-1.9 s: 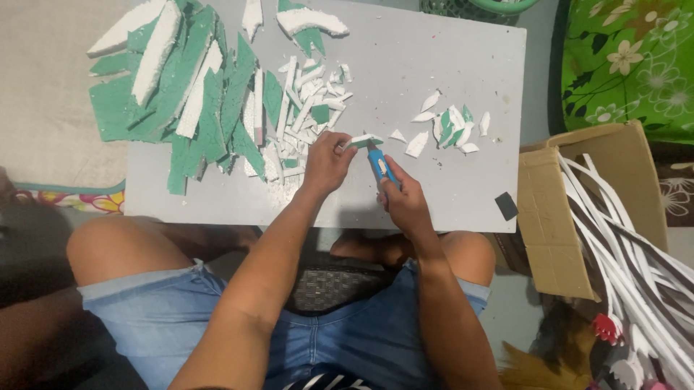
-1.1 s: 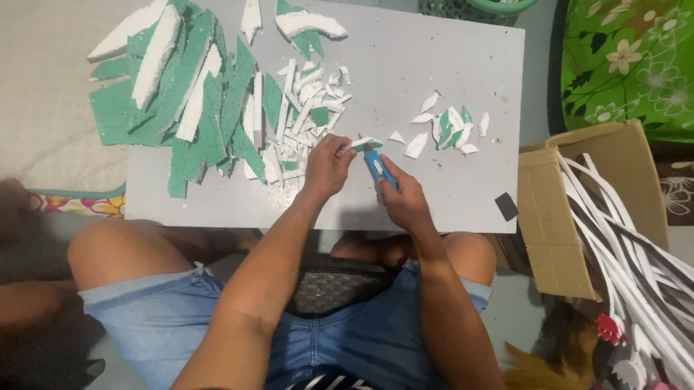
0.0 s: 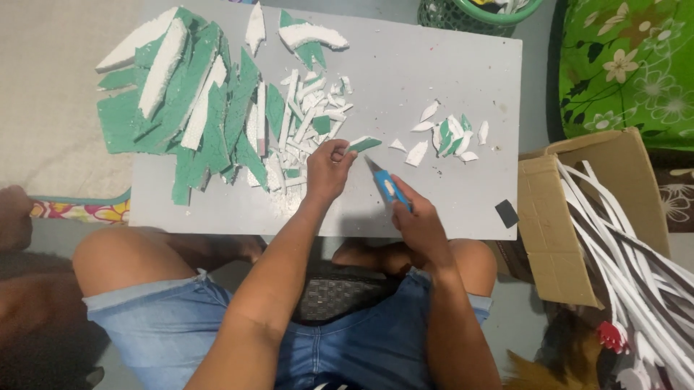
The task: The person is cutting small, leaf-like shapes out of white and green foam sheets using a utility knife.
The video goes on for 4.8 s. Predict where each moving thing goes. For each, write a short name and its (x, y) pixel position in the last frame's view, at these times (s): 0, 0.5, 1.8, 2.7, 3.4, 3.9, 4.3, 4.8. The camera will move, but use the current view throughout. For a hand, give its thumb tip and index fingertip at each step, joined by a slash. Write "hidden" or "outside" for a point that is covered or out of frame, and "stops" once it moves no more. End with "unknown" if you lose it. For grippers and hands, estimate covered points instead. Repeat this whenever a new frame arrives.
blue utility knife: (387, 186) (366, 176) (361, 168) (362, 169) (362, 166) (364, 168) (382, 168) (393, 173)
left hand: (351, 152)/(345, 146) (351, 152)/(346, 146) (349, 152)/(346, 148) (353, 152)/(348, 148) (353, 152)/(347, 149) (352, 152)/(347, 147) (354, 155)/(353, 146) (363, 163)/(360, 149)
right hand: (399, 203)/(393, 176) (375, 197)/(371, 172) (372, 180)/(370, 165) (374, 186)/(370, 167) (375, 182)/(371, 164) (374, 183)/(373, 165) (387, 186)/(388, 165) (391, 189)/(397, 170)

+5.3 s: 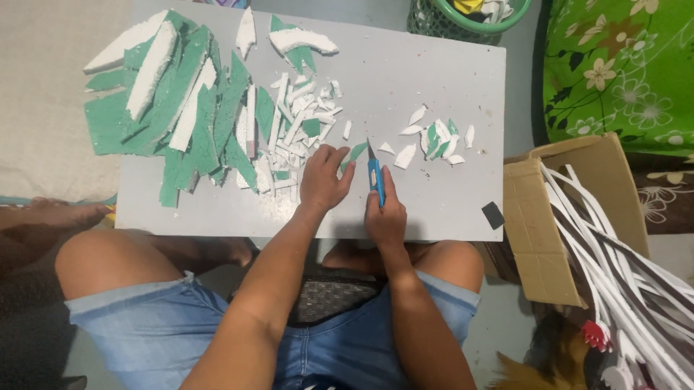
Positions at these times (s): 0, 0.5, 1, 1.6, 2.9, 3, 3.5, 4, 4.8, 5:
blue utility knife: (375, 177) (367, 178) (364, 177) (363, 174) (377, 182) (374, 179) (374, 179) (375, 178) (355, 177) (354, 175)
right hand: (374, 196)/(385, 169) (368, 198)/(374, 169) (366, 197)/(368, 168) (368, 198)/(369, 169) (374, 200)/(381, 172) (373, 197)/(376, 168) (373, 198)/(378, 170) (376, 196)/(377, 164) (359, 199)/(361, 174) (358, 199)/(360, 174)

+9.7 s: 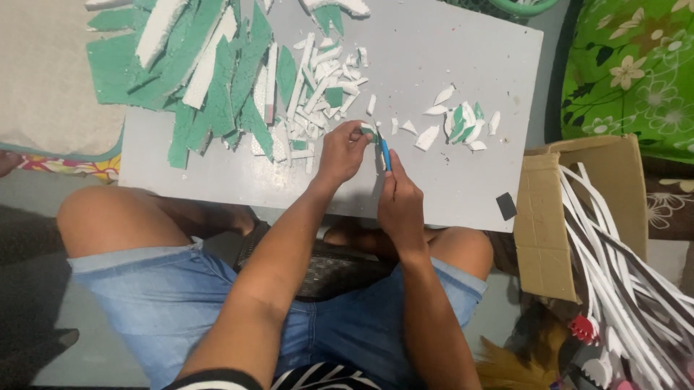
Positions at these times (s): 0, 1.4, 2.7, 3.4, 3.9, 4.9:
blue utility knife: (385, 154) (380, 152) (381, 149) (391, 171) (389, 166) (379, 168)
right hand: (391, 176)/(390, 153) (385, 174)/(386, 153) (388, 170)/(388, 146) (399, 196)/(399, 170) (390, 197)/(399, 163) (381, 198)/(387, 166)

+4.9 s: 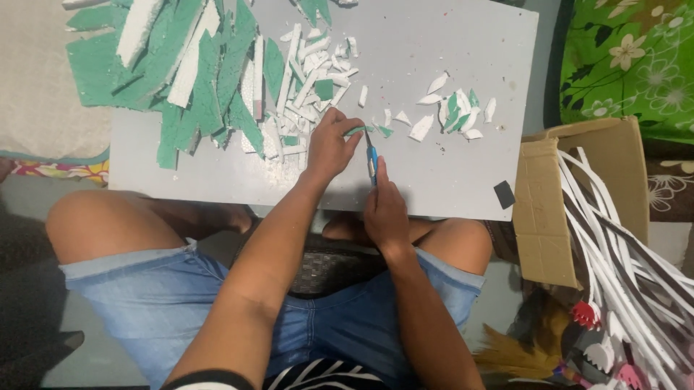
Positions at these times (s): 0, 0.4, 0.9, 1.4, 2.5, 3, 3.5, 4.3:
blue utility knife: (372, 161) (374, 157) (392, 159) (378, 166) (369, 158) (379, 158) (376, 168) (376, 169)
right hand: (376, 192)/(381, 159) (380, 186)/(382, 155) (392, 185)/(396, 158) (381, 185)/(382, 160) (375, 178)/(376, 156) (386, 181)/(384, 159) (388, 180)/(381, 167) (389, 176)/(379, 165)

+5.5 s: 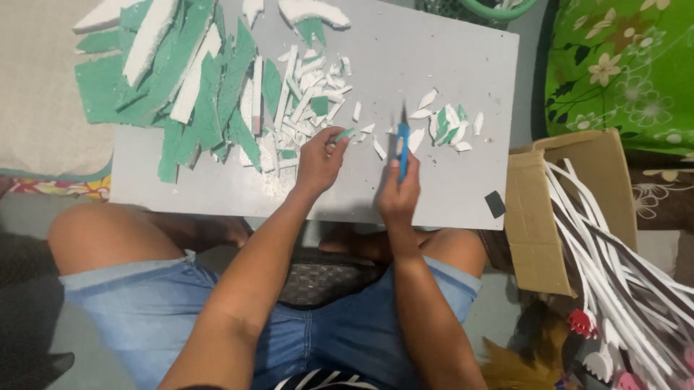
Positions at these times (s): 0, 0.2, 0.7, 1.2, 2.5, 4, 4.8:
blue utility knife: (402, 146) (384, 119) (381, 100) (363, 122) (405, 146) (376, 170) (371, 165)
triangular white foam scrap: (393, 130) (383, 120) (359, 95) hidden hidden hidden hidden
pointed green and white foam piece: hidden hidden hidden hidden (385, 143) (360, 133) (359, 137)
left hand: (342, 137)/(341, 132) (336, 135)/(333, 128) (331, 139)/(328, 127) (349, 147)/(347, 137) (359, 138)/(366, 122) (354, 143)/(354, 126) (355, 135)/(354, 133)
right hand: (400, 162)/(397, 153) (382, 137)/(383, 132) (374, 116)/(386, 106) (355, 136)/(359, 136) (382, 157)/(388, 167) (374, 190)/(379, 173) (371, 186)/(377, 162)

